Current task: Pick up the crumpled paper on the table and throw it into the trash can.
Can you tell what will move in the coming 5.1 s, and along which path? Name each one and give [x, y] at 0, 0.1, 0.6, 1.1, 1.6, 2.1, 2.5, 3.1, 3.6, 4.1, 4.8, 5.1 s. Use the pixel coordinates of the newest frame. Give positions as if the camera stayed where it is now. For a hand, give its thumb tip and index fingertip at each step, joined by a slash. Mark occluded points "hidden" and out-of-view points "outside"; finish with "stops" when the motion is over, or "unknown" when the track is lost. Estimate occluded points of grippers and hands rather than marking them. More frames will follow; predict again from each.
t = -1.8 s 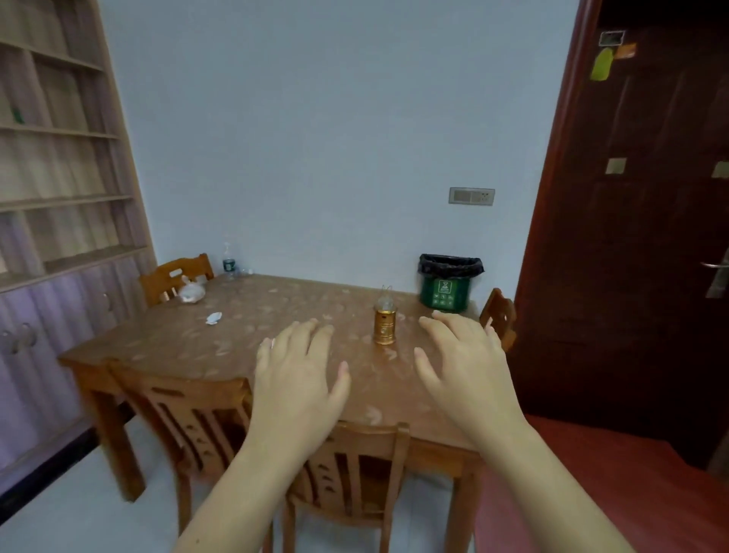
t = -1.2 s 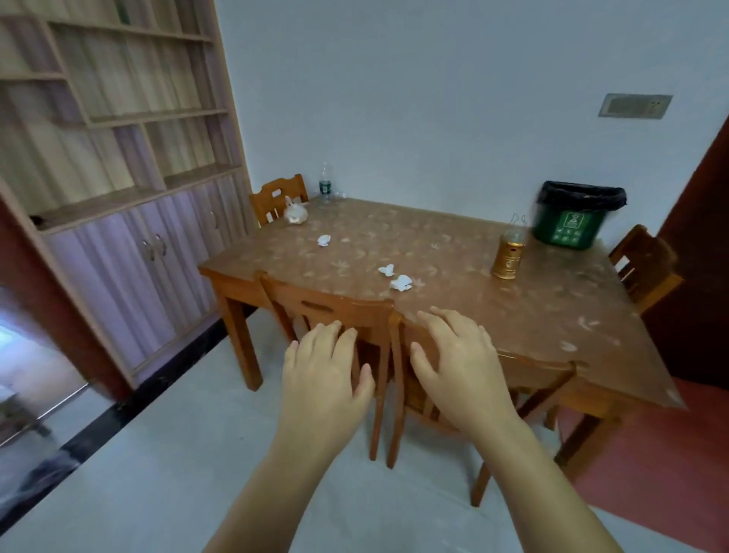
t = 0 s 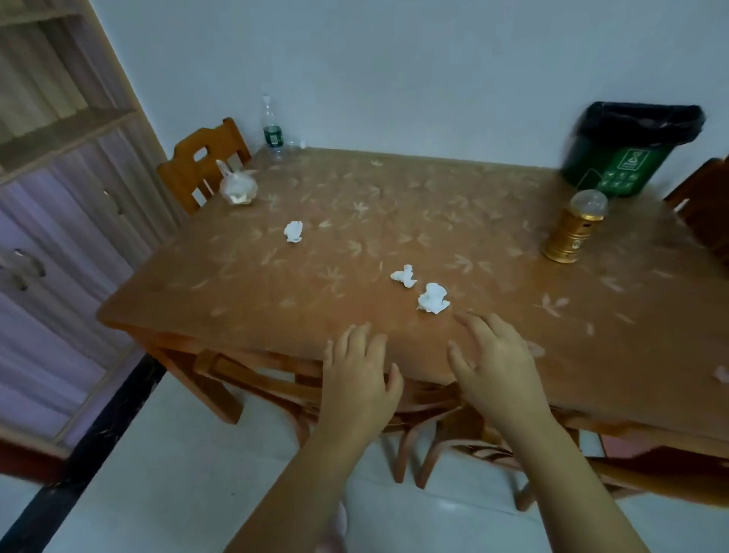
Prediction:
small crumpled white paper: [404, 276] [404, 276] [404, 276] [409, 277] [403, 290] [382, 290] [400, 273] [650, 363] outside outside outside outside
large crumpled white paper: [433, 299] [433, 299] [433, 299] [431, 297] [431, 302] [430, 313] [451, 301] outside outside outside outside outside
left hand: [391, 366]/[383, 340] [383, 334]/[378, 311] [387, 284]/[387, 268] [411, 277]/[411, 272] [402, 292]/[409, 284] [379, 294]/[390, 283] [400, 277]/[409, 265] [654, 368]/[692, 367] outside outside outside outside
right hand: [452, 345]/[456, 314] [437, 323]/[444, 297] [426, 292]/[433, 278] [419, 290]/[424, 286] [422, 298]/[422, 297] [425, 309]/[422, 304] [439, 297]/[440, 282] outside outside outside outside outside

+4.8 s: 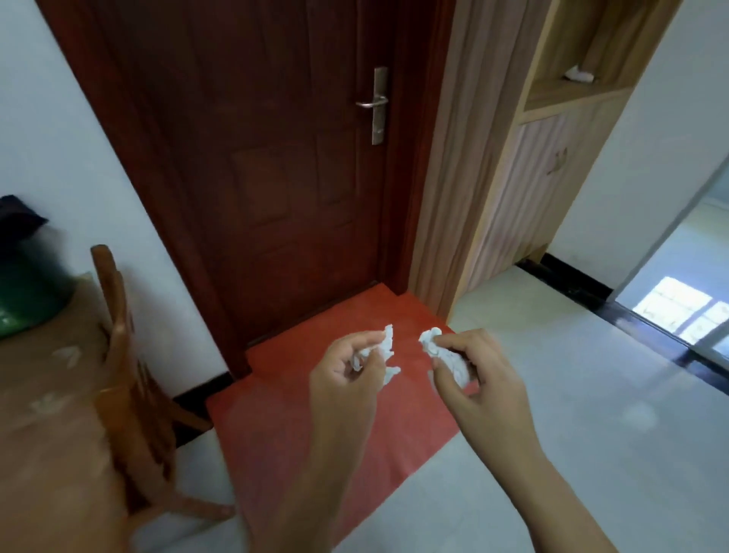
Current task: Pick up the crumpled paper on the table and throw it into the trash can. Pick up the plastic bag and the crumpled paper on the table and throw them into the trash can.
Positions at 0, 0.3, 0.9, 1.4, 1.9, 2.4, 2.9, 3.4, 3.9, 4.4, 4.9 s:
small crumpled white paper: [378, 353] [307, 275] [91, 207] outside outside hidden hidden hidden hidden hidden hidden
large crumpled white paper: [447, 358] [365, 261] [155, 177] [51, 191] outside hidden hidden hidden hidden hidden hidden
left hand: [378, 351]/[390, 335] [310, 277]/[316, 259] [103, 204]/[99, 179] outside outside outside outside [47, 376]/[7, 409] outside unknown
right hand: [432, 362]/[428, 350] [356, 270]/[352, 252] [146, 178]/[140, 171] [40, 195]/[31, 187] outside outside outside [31, 337]/outside [155, 543]/outside unknown

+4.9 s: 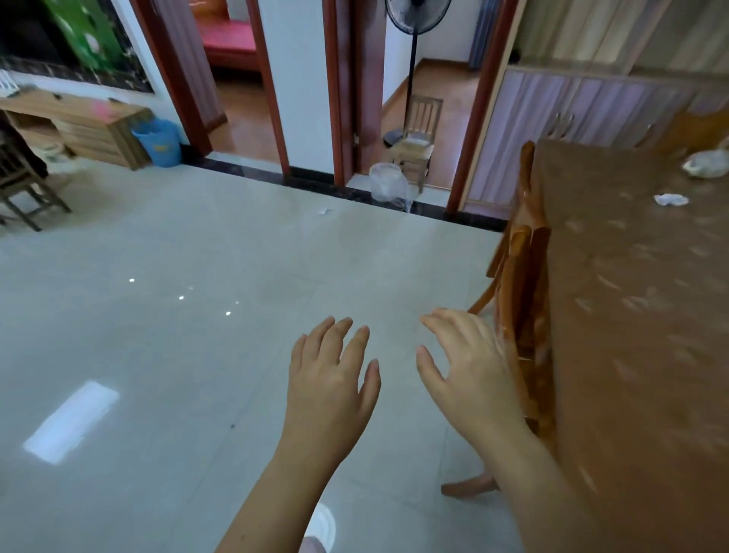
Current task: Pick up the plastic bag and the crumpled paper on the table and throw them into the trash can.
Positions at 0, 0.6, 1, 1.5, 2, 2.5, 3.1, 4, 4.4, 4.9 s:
crumpled white paper: [671, 200] [671, 200] [671, 200] [671, 200] [671, 200] [671, 200] [671, 200] [676, 199] [665, 221] [661, 228]
knotted translucent plastic bag: [706, 163] [706, 163] [706, 163] [706, 163] [706, 163] [706, 163] [706, 163] [712, 164] [709, 180] [700, 189]
left hand: [369, 356]/[360, 331] [405, 191]/[406, 183] [465, 132]/[466, 131] [478, 84]/[482, 84] [474, 70]/[478, 70] [533, 50]/[537, 50] [615, 63]/[628, 64] [700, 140]/[715, 138] [710, 155]/[727, 152] [706, 166]/[723, 164]
right hand: [421, 342]/[425, 322] [433, 195]/[445, 192] [485, 129]/[496, 131] [493, 83]/[502, 88] [487, 66]/[495, 68] [546, 50]/[553, 51] [626, 61]/[640, 58] [686, 169]/[701, 171] [674, 191]/[686, 196] [668, 199]/[681, 201]

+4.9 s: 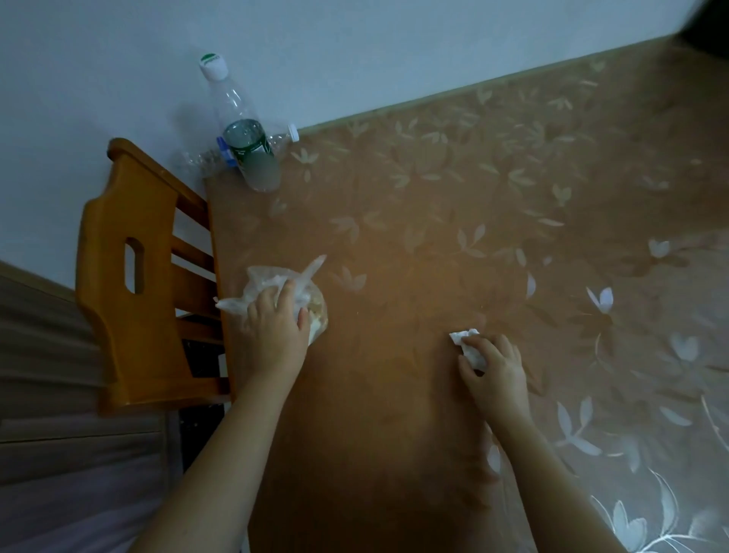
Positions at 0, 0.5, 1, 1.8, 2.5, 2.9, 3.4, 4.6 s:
crumpled white paper: [469, 348] [467, 360] [481, 401] outside hidden hidden hidden outside
knotted translucent plastic bag: [287, 302] [326, 336] [383, 403] outside hidden hidden hidden outside
left hand: [304, 310]/[289, 283] [325, 335]/[321, 324] [380, 411]/[379, 392] outside unknown
right hand: [462, 360]/[464, 339] [465, 374]/[462, 356] [485, 417]/[484, 408] outside unknown

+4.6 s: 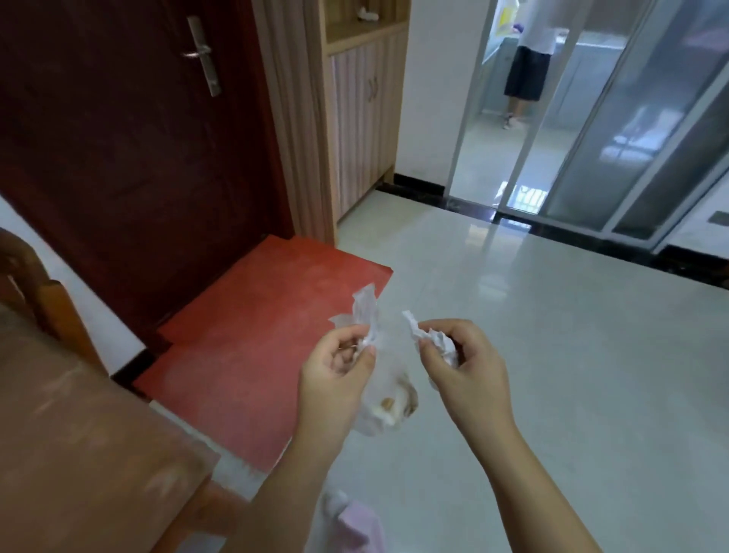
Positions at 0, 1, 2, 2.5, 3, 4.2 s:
crumpled white paper: [436, 343] [187, 127] outside outside outside hidden
knotted translucent plastic bag: [383, 387] [172, 151] outside outside outside hidden
left hand: [372, 348]/[372, 330] [151, 139]/[147, 130] outside outside outside outside
right hand: [418, 340]/[416, 333] [178, 129]/[173, 122] outside outside outside outside

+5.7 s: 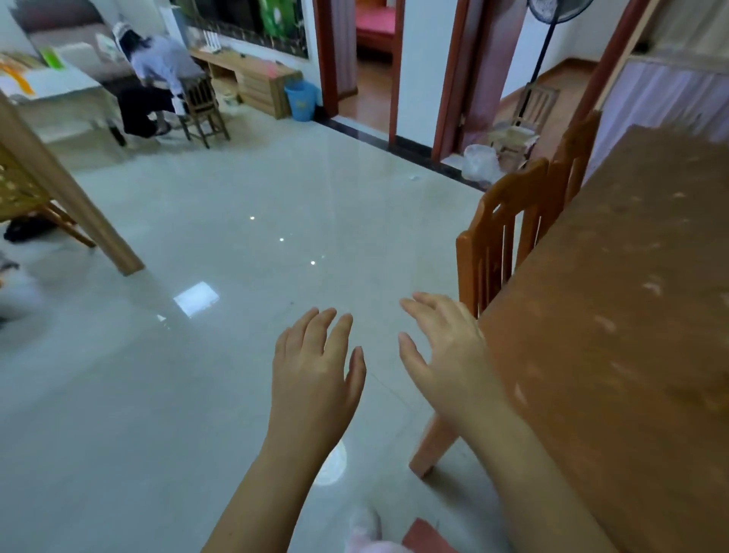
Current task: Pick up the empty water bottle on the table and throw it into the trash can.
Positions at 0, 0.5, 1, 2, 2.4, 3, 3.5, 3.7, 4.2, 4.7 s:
left hand: [353, 345]/[343, 319] [334, 202]/[332, 193] [326, 116]/[329, 112] [479, 49]/[481, 51] [500, 30]/[502, 29] [604, 23]/[609, 24] [664, 28]/[671, 26] [692, 22]/[698, 26] outside outside
right hand: [401, 333]/[403, 303] [361, 203]/[368, 190] [345, 119]/[355, 116] [494, 57]/[505, 53] [516, 22]/[524, 23] [626, 28]/[637, 24] [672, 39]/[685, 34] [701, 27]/[715, 25] outside outside

